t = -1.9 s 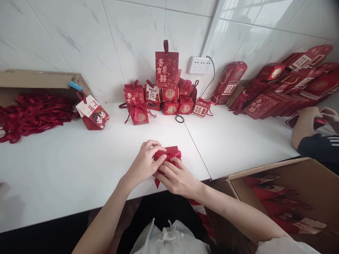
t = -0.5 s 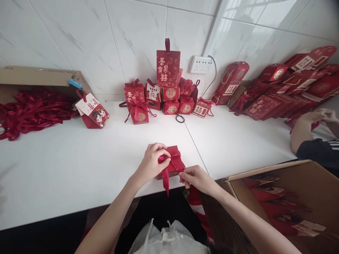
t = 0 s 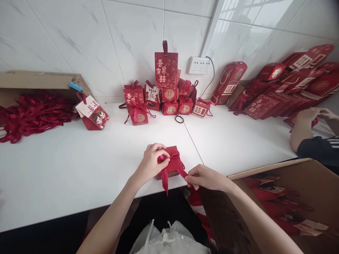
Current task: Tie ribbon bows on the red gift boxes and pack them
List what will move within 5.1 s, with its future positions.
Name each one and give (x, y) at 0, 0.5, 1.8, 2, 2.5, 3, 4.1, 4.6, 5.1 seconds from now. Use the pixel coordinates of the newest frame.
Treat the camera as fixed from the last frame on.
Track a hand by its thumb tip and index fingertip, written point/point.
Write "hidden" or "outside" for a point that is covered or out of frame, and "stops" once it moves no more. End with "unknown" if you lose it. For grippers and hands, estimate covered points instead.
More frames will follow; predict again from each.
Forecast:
red gift box with bow and cord handles: (169, 162) (169, 162) (171, 161) (190, 147) (256, 167) (296, 218) outside hidden hidden
left hand: (167, 159)/(169, 160) (160, 152)/(154, 160) (163, 152)/(161, 156) (189, 167)/(190, 173) (214, 145)/(208, 151) (238, 187)/(238, 191) (239, 187)/(237, 192) (237, 190)/(244, 194) (150, 120)/(137, 112)
right hand: (186, 178)/(193, 188) (172, 147)/(184, 157) (177, 174)/(177, 142) (190, 162)/(207, 136) (286, 170)/(257, 165) (303, 236)/(315, 212) outside unknown

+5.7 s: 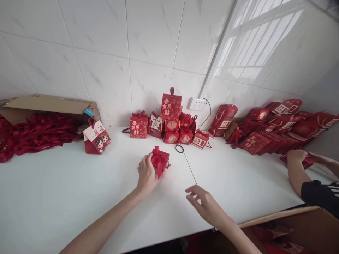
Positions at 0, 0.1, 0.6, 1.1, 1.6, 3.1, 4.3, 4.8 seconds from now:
red gift box with bow and gold emblem: (160, 162) (169, 177) (180, 193) (179, 193) (178, 194) (206, 198) (247, 247) hidden
left hand: (164, 170)/(152, 155) (173, 191)/(161, 168) (176, 180)/(169, 184) (176, 175)/(172, 181) (171, 184)/(163, 195) (174, 185)/(175, 193) outside/(249, 248) (197, 208)/(204, 196)
right hand: (189, 193)/(185, 195) (187, 183)/(183, 189) (188, 175)/(194, 190) (185, 183)/(194, 194) (188, 184)/(197, 196) (221, 206)/(214, 188) (243, 253)/(253, 251) (273, 244)/(265, 238)

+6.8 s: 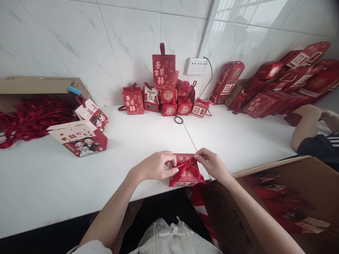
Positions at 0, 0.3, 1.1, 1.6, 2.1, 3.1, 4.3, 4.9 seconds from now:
pinkish-red gift box with gold lettering and bow: (185, 170) (186, 172) (186, 169) (183, 169) (182, 170) (187, 169) (193, 161) (261, 178)
left hand: (176, 169)/(174, 169) (178, 165)/(180, 165) (170, 156)/(175, 156) (175, 158)/(173, 159) (168, 162)/(168, 163) (184, 165)/(184, 163) (193, 181)/(192, 188) (221, 189)/(227, 183)
right hand: (194, 154)/(195, 159) (196, 154)/(196, 159) (195, 155)/(195, 161) (195, 154)/(194, 160) (194, 157)/(192, 156) (177, 193)/(175, 189) (197, 174)/(204, 153) (278, 177)/(246, 173)

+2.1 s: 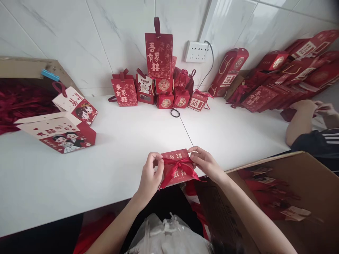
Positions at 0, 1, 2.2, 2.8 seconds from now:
pinkish-red gift box with gold lettering and bow: (177, 168) (182, 168) (189, 160) (259, 176)
left hand: (162, 159)/(162, 160) (179, 163)/(179, 161) (188, 183)/(187, 191) (217, 187)/(223, 181)
right hand: (190, 155)/(187, 153) (170, 195)/(168, 190) (192, 173)/(201, 152) (275, 176)/(242, 172)

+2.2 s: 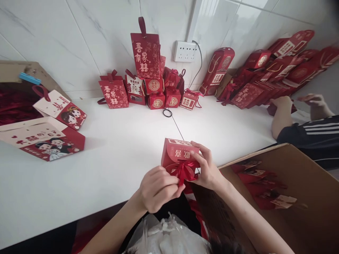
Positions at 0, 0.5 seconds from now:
pinkish-red gift box with gold lettering and bow: (180, 159) (246, 170)
left hand: (178, 182)/(177, 191) (208, 184)/(214, 178)
right hand: (184, 172)/(190, 151) (261, 169)/(232, 167)

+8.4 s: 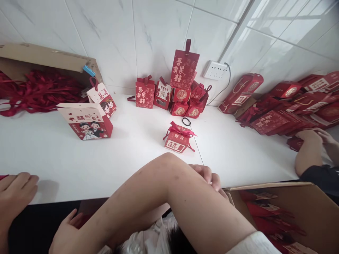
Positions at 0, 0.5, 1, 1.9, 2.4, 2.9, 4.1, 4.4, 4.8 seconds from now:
pinkish-red gift box with gold lettering and bow: (179, 138) (179, 138) (179, 138) (177, 140) (164, 152) (161, 155) (164, 154) stops

